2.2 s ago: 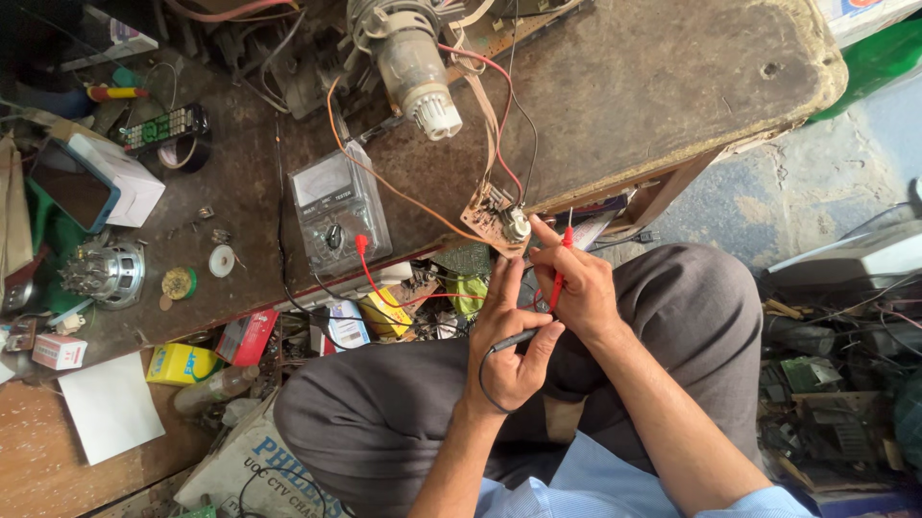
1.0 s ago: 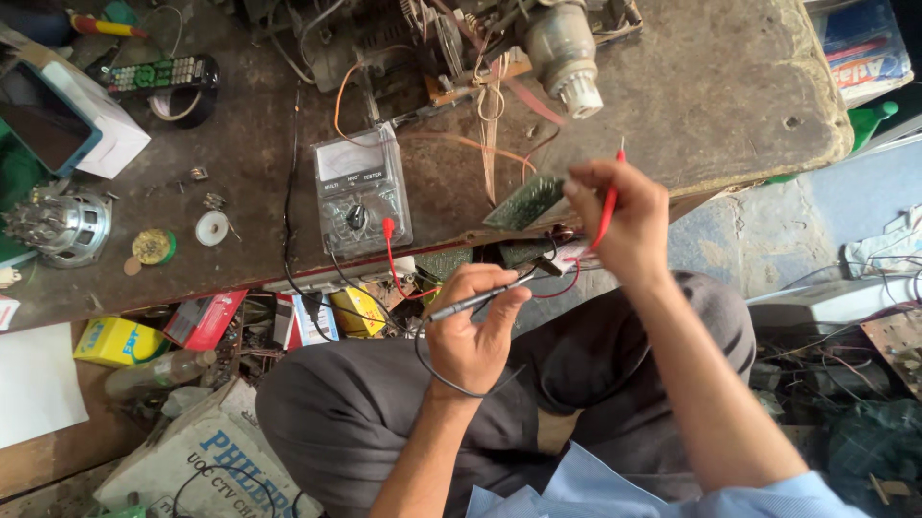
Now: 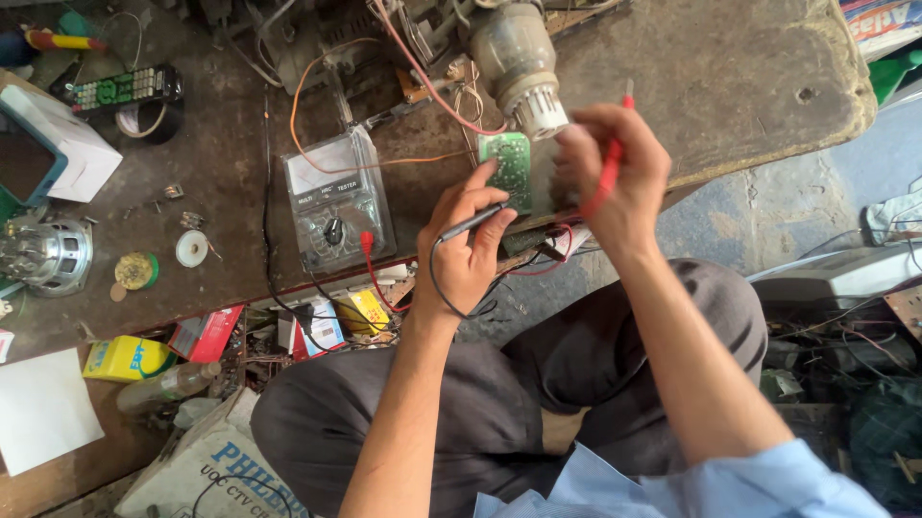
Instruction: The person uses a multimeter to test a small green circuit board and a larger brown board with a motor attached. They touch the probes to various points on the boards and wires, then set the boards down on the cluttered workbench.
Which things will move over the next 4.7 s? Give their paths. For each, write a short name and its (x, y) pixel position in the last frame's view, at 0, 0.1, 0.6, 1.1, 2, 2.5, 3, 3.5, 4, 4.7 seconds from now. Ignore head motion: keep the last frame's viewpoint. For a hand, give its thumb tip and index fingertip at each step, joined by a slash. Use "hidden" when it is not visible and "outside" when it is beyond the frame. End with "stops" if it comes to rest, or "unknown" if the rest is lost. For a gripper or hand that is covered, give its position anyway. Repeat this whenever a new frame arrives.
small green and brown circuit board: (506, 171) (500, 173) (534, 186) (549, 198) (575, 217) (569, 222) (538, 233) (535, 240) (532, 245) (526, 236)
red multimeter probe: (612, 155) (651, 223) (598, 270) (598, 261) (651, 237) (643, 255) (614, 271) (608, 271) stops
black multimeter probe: (473, 222) (460, 224) (494, 258) (499, 260) (518, 329) (491, 301) (534, 331) (561, 349) (544, 352) (524, 347)
left hand: (509, 209)/(495, 196) (502, 210)/(489, 198) (536, 248)/(520, 227) (543, 246)/(529, 229) (569, 311)/(555, 288) (531, 286)/(522, 271) (581, 313)/(564, 291) (607, 333)/(590, 308) (587, 334)/(572, 313) (568, 327)/(553, 308)
right hand: (573, 133)/(578, 121) (646, 165)/(604, 153) (575, 251)/(589, 233) (555, 243)/(576, 236) (596, 244)/(618, 208) (590, 252)/(627, 238) (573, 260)/(596, 259) (568, 259)/(590, 256) (562, 259)/(585, 257) (557, 260)/(581, 258)

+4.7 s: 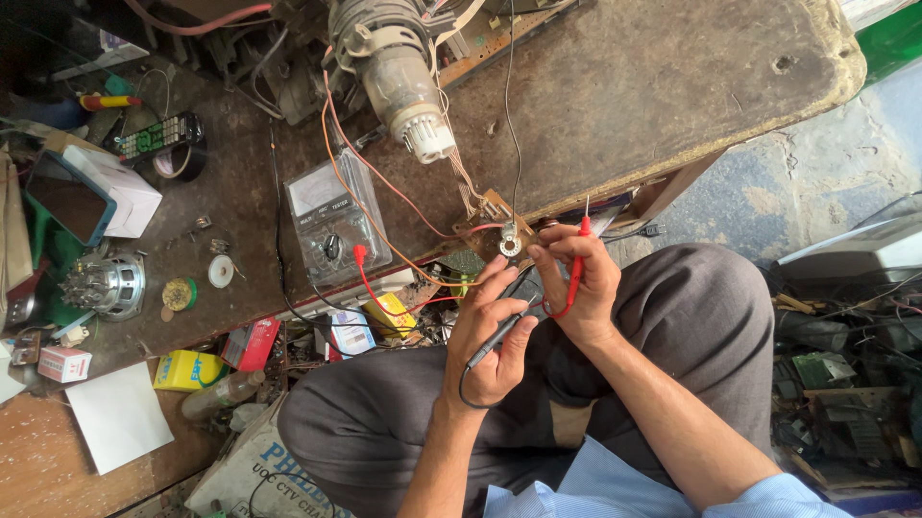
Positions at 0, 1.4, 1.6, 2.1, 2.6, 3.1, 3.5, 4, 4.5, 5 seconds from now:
small green and brown circuit board: (496, 232) (494, 232) (487, 234) (469, 241) (491, 197) (494, 188) (496, 187) (498, 185) (494, 185) (493, 176)
red multimeter probe: (578, 259) (573, 263) (563, 269) (561, 250) (567, 215) (566, 211) (561, 215) (551, 230) (554, 223) (557, 218)
black multimeter probe: (494, 340) (458, 328) (462, 321) (426, 314) (455, 238) (467, 222) (473, 229) (473, 228) (476, 229) (482, 225)
left hand: (535, 318)/(521, 300) (490, 311)/(482, 299) (496, 303)/(488, 291) (465, 288)/(450, 272) (491, 215)/(474, 199) (504, 196)/(484, 181) stops
right hand: (534, 250)/(556, 247) (534, 251)/(552, 249) (527, 255)/(539, 255) (517, 238)/(535, 238) (529, 195)/(544, 202) (523, 196)/(544, 193) (557, 197)/(555, 178) (533, 211)/(546, 202) (534, 204)/(546, 198) (535, 198)/(543, 196)

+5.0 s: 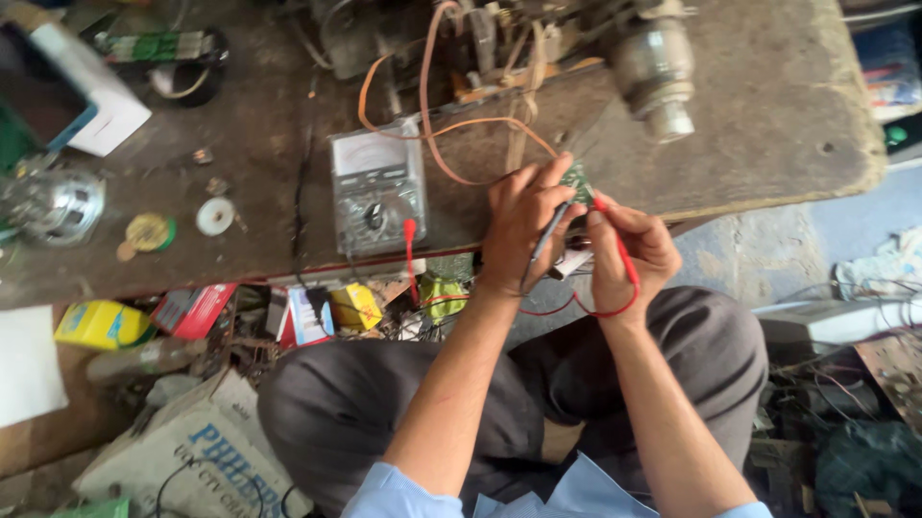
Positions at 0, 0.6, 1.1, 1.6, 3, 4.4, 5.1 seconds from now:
red multimeter probe: (617, 239) (621, 235) (618, 233) (622, 221) (632, 206) (683, 146) (609, 82)
right hand: (598, 216)/(607, 215) (605, 206)/(609, 207) (602, 206)/(608, 210) (616, 201)/(621, 202) (616, 187)/(612, 185) (659, 90)/(656, 75) (604, 76)/(603, 73)

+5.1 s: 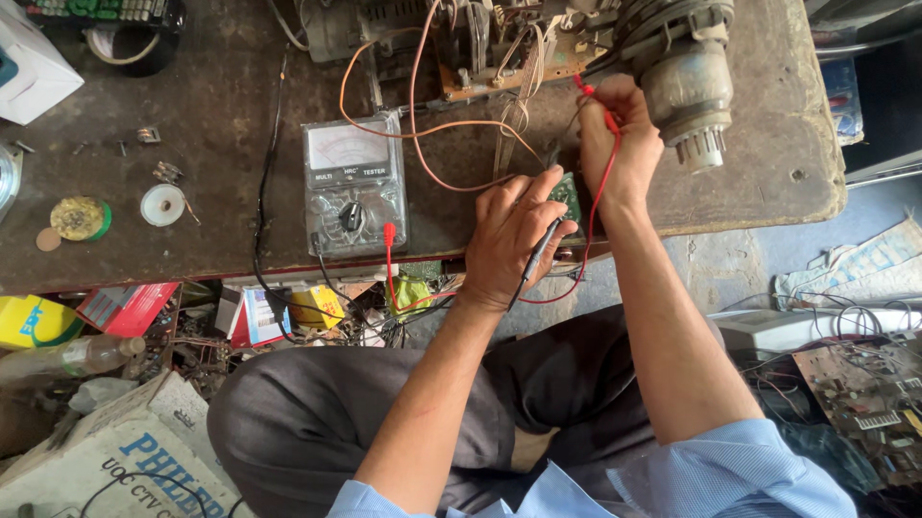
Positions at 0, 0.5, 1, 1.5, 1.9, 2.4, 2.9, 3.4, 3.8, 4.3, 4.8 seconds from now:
red multimeter probe: (598, 105) (578, 107) (583, 104) (580, 94) (578, 95) (572, 106) (576, 100) (575, 100) (574, 105) (577, 106) (588, 106)
right hand: (594, 99)/(593, 96) (575, 102)/(580, 102) (580, 99)/(589, 100) (577, 94)/(588, 97) (574, 93)/(583, 97) (570, 106)/(575, 103) (575, 100)/(581, 98) (572, 101)/(579, 102) (570, 102)/(574, 102) (572, 103)/(576, 103) (584, 100)/(590, 105)

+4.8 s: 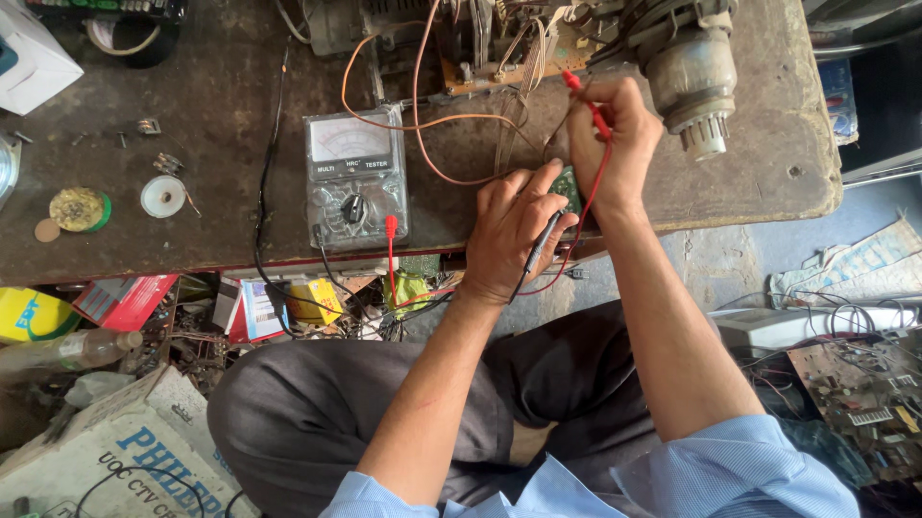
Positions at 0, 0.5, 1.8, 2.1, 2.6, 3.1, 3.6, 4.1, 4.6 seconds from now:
red multimeter probe: (588, 104) (596, 107) (584, 93) (582, 86) (574, 103) (575, 101) (576, 92) (584, 104) (568, 111)
right hand: (584, 98)/(589, 102) (593, 100)/(598, 103) (580, 94)/(588, 86) (576, 87)/(584, 82) (569, 104)/(571, 101) (570, 104)/(571, 98) (573, 94)/(574, 81) (586, 100)/(586, 93) (564, 107)/(568, 100)

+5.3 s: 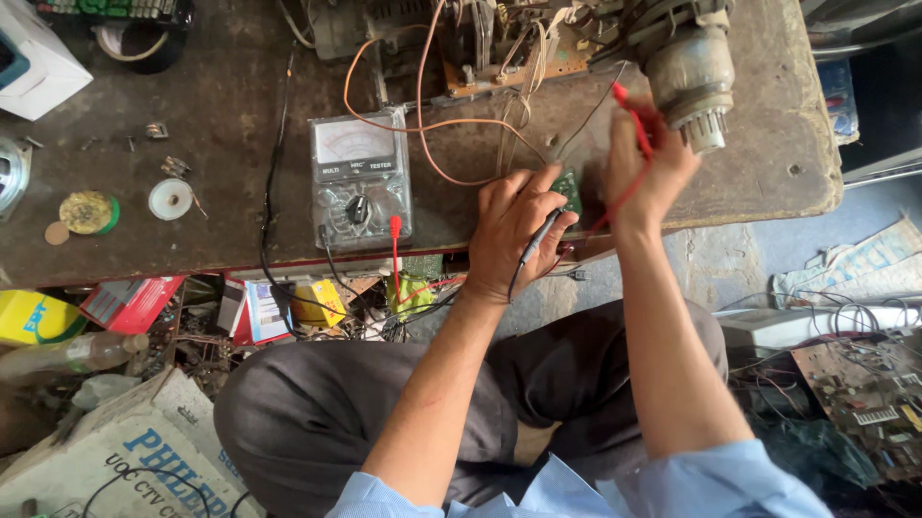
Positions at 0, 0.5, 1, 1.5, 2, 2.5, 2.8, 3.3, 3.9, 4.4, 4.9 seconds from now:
red multimeter probe: (634, 119) (604, 253) (586, 266) (599, 252) (608, 249) (609, 248) (608, 246) (616, 248) (615, 265) (600, 247) (593, 243)
black multimeter probe: (540, 236) (532, 240) (519, 240) (524, 239) (536, 242) (535, 244) (537, 244) (519, 228) (519, 229) (516, 232) (512, 233)
left hand: (578, 216)/(559, 195) (573, 218)/(555, 198) (561, 220)/(544, 201) (571, 216)/(550, 198) (576, 217)/(558, 200) (574, 216)/(557, 199) (575, 217)/(558, 200) (561, 213)/(549, 192) (559, 211)/(548, 194) (551, 207)/(540, 191) (550, 206)/(542, 193)
right hand: (625, 110)/(630, 98) (592, 234)/(608, 222) (573, 245)/(591, 246) (587, 234)/(598, 234) (593, 231)/(600, 229) (592, 232)/(597, 229) (591, 234)/(598, 230) (600, 235)/(606, 237) (597, 252)/(604, 250) (583, 234)/(594, 235) (575, 234)/(583, 226)

